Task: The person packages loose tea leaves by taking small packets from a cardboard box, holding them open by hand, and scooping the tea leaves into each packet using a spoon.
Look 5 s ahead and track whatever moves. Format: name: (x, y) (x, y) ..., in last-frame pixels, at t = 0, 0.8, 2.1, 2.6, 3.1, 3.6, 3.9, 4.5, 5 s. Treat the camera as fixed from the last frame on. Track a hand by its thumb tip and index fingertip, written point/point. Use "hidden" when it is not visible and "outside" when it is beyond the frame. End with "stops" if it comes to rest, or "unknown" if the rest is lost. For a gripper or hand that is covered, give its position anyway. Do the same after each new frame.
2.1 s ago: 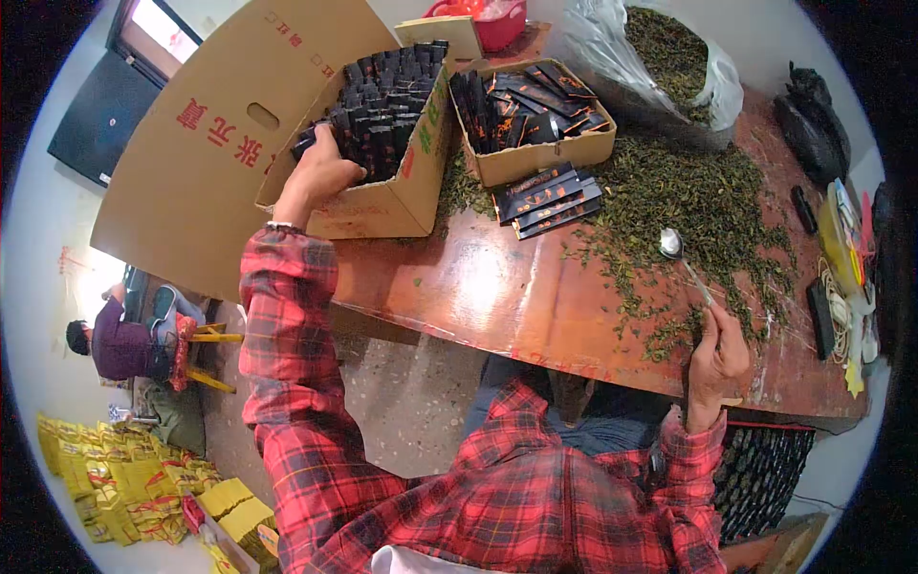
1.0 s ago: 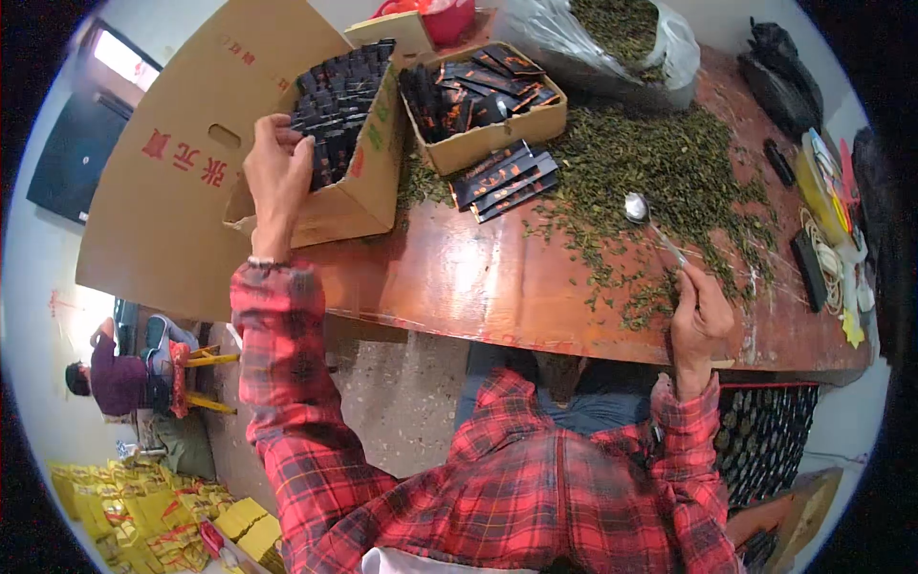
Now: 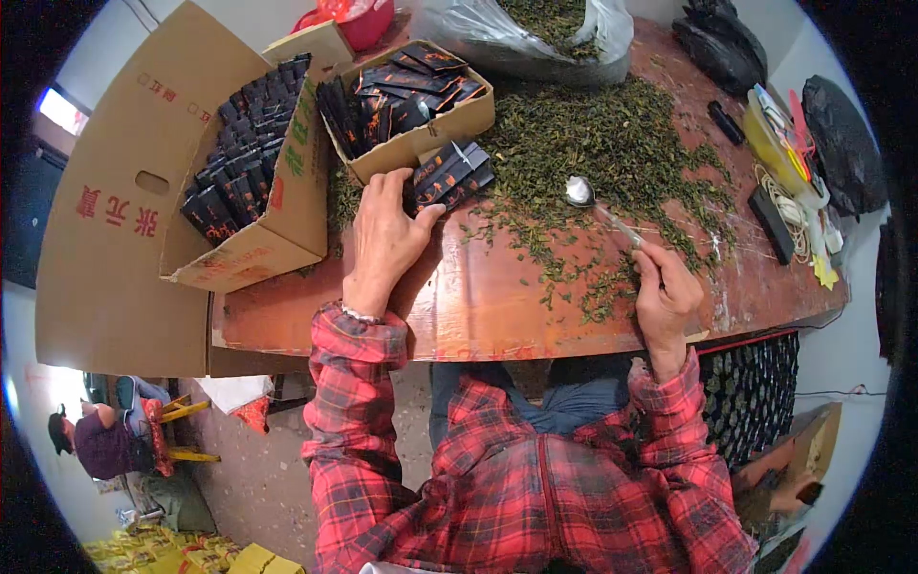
metal spoon: (607, 214) (615, 217) (656, 210) (653, 205) (647, 190) (642, 170) (626, 163) (605, 161) (599, 161)
black tea packet with orange print: (448, 175) (524, 168) (533, 176) stops
left hand: (434, 207)/(405, 172) (528, 199)/(506, 157) stops
right hand: (641, 253)/(644, 245) (648, 251)/(653, 239) (691, 235)/(690, 227) (692, 233)/(688, 226) (691, 224)/(688, 217) (700, 210)/(695, 202) (687, 202)/(684, 194) (653, 211)/(653, 202) (651, 218)/(638, 202)

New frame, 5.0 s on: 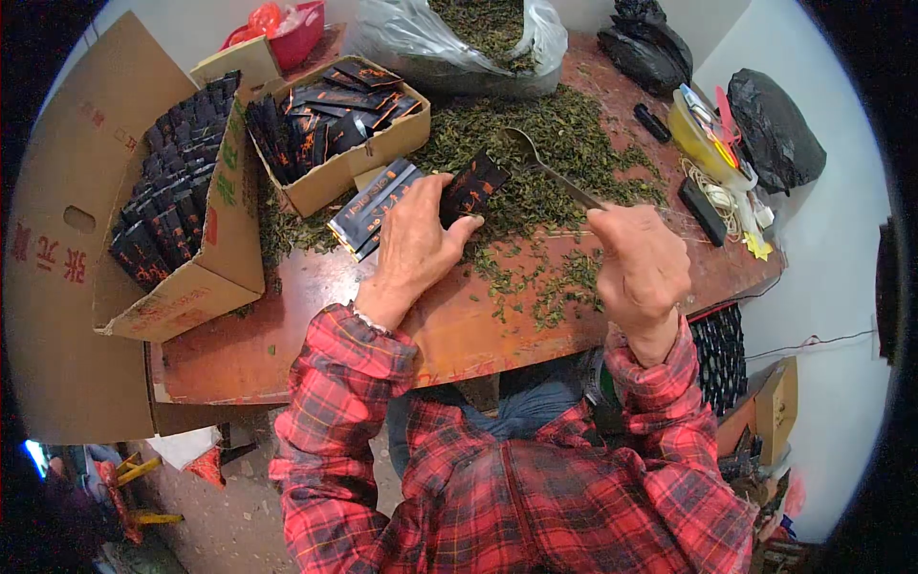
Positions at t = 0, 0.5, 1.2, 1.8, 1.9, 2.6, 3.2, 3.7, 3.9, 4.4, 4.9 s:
metal spoon: (554, 172) (550, 174) (611, 209) (585, 214) (574, 214) (584, 197) (588, 177) (571, 166) (569, 166) (562, 166) (554, 165)
right hand: (605, 223)/(597, 209) (608, 229)/(596, 212) (655, 236)/(654, 227) (623, 228)/(619, 226) (615, 221)/(611, 219) (630, 215)/(625, 210) (647, 203)/(640, 197) (634, 192)/(629, 183) (628, 192)/(625, 185) (611, 200)/(617, 190) (608, 212)/(605, 190)

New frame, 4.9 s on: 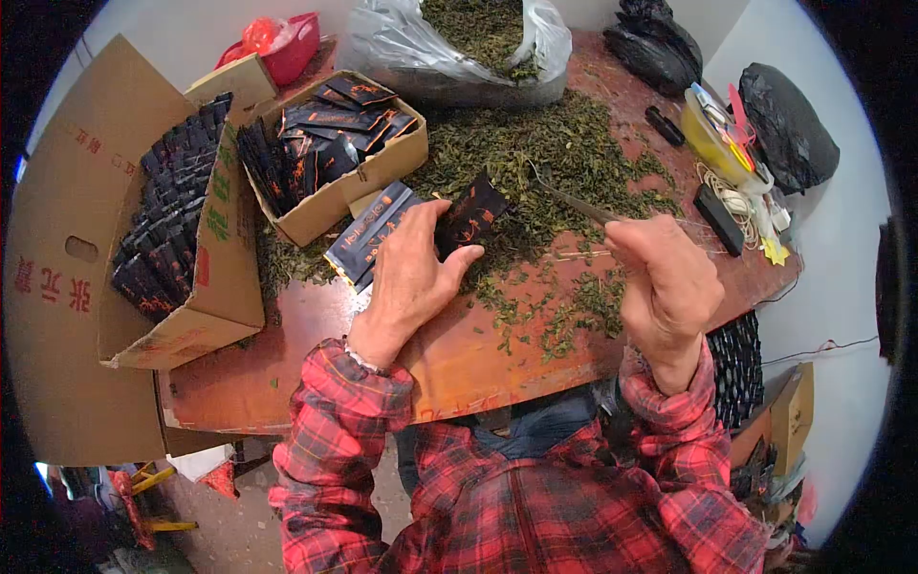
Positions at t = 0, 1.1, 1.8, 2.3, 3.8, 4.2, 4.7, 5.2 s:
metal spoon: (558, 194) (549, 198) (571, 202) (588, 273) (581, 265) stops
black tea packet with orange print: (470, 215) (470, 213) (464, 216) (456, 213) (120, 272) (123, 279) (128, 278) hidden
left hand: (472, 249)/(444, 203) (473, 247)/(443, 202) (470, 244)/(439, 203) (475, 246)/(435, 204) (147, 292)/(128, 291) (156, 303)/(134, 308) (157, 302)/(135, 304) (142, 250)/(111, 254)
right hand: (619, 246)/(616, 224) (615, 260)/(606, 239) (633, 264)/(634, 253) (626, 313)/(629, 308) (620, 308)/(617, 297) stops

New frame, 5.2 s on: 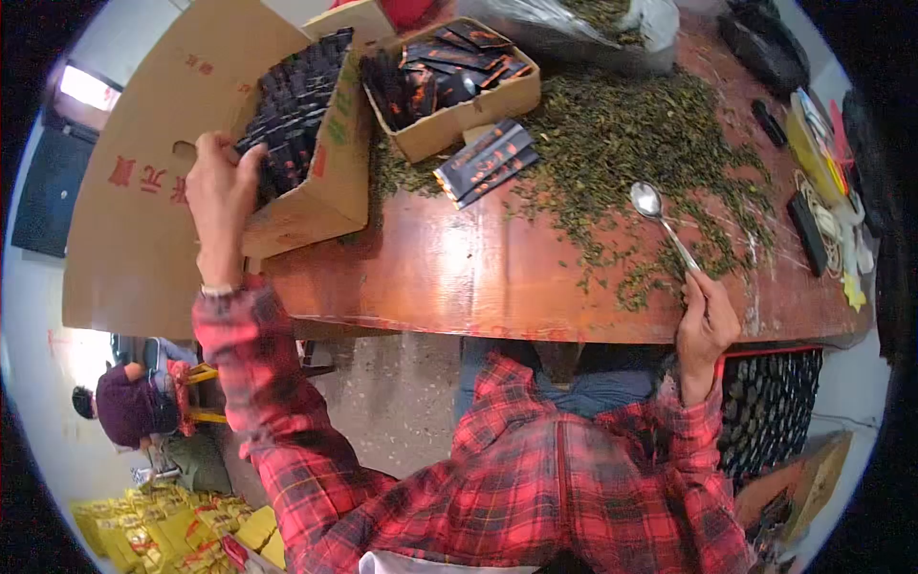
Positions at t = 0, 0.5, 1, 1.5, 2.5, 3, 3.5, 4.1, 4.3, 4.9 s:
metal spoon: (667, 227) (667, 227) (665, 227) (667, 229) (672, 234) (645, 205) (644, 176) (655, 172) (662, 170) (669, 160)
black tea packet with orange print: (485, 155) (485, 155) (500, 147) (516, 142) (565, 168) (571, 170) (569, 166) (569, 163) (571, 164) (577, 162)
left hand: (260, 145)/(227, 147) (488, 183)/(466, 146) (490, 179)/(471, 128) (514, 175)/(498, 128) (562, 192)/(548, 146) stops
right hand: (694, 280)/(694, 273) (692, 280)/(695, 273) (691, 278)/(694, 272) (692, 279)/(694, 271) (708, 272)/(713, 265) (684, 234)/(687, 230) (679, 209)/(680, 202) (698, 212)/(699, 203) (707, 215)/(707, 203) (726, 212)/(727, 200)

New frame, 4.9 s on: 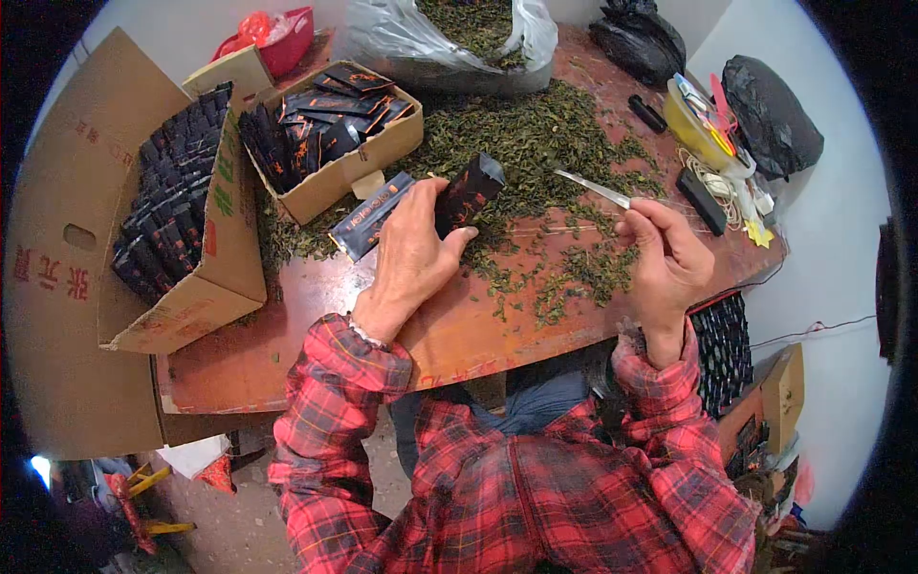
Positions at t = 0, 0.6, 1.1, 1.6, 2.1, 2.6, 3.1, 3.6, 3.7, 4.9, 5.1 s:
metal spoon: (568, 175) (556, 180) (549, 178) (545, 174) (543, 174) (541, 174) (542, 173) (585, 215) (586, 233) (547, 199) (551, 191)
right hand: (631, 211)/(631, 200) (615, 216)/(617, 207) (610, 221)/(606, 204) (612, 221)/(605, 201) (610, 226)/(600, 205) (608, 227)/(597, 204) (611, 227)/(601, 203) (634, 235)/(639, 227) (631, 243)/(635, 238) (586, 217)/(586, 210) (597, 217)/(597, 210)

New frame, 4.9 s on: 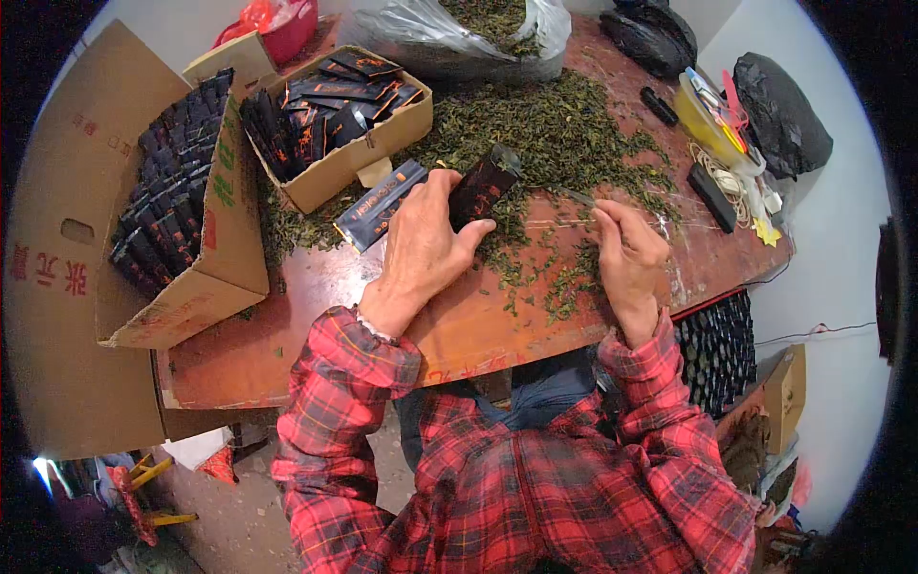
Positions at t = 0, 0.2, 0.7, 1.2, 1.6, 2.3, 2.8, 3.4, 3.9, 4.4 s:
metal spoon: (561, 191) (566, 183) (581, 168) (583, 166) (575, 168) (573, 169) (569, 166) (569, 161) (573, 161) (562, 169)
right hand: (600, 211)/(601, 204) (612, 211)/(612, 204) (636, 209)/(639, 197) (648, 211)/(651, 197) (634, 214)/(640, 203) (629, 218)/(633, 203) (629, 217)/(633, 204) (631, 220)/(632, 204) (640, 220)/(639, 203) (635, 225)/(627, 208)

